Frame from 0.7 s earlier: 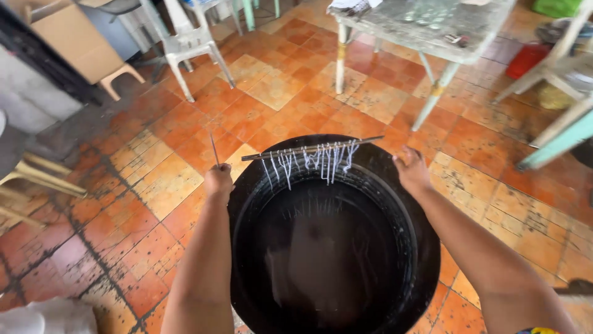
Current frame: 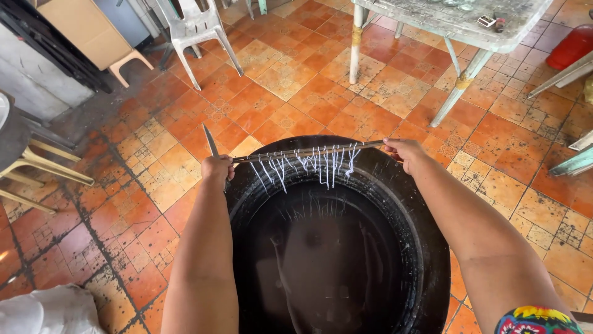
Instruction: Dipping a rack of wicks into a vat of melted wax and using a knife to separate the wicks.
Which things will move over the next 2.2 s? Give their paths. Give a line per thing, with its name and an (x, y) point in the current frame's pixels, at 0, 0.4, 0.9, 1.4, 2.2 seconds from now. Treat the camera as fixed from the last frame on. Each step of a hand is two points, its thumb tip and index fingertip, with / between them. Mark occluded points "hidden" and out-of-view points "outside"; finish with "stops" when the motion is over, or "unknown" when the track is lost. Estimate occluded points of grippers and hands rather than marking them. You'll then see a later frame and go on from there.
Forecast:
wooden rod with white wicks: (310, 152) (312, 163) (314, 207) (317, 312) outside
knife with dark handle: (214, 151) (210, 164) (181, 213) (178, 317) outside
left hand: (228, 159)/(226, 160) (230, 168)/(226, 170) (211, 217)/(208, 216) (204, 333)/(204, 325) outside
right hand: (384, 135)/(386, 140) (390, 147)/(394, 150) (420, 188)/(426, 190) (427, 300)/(431, 303) outside

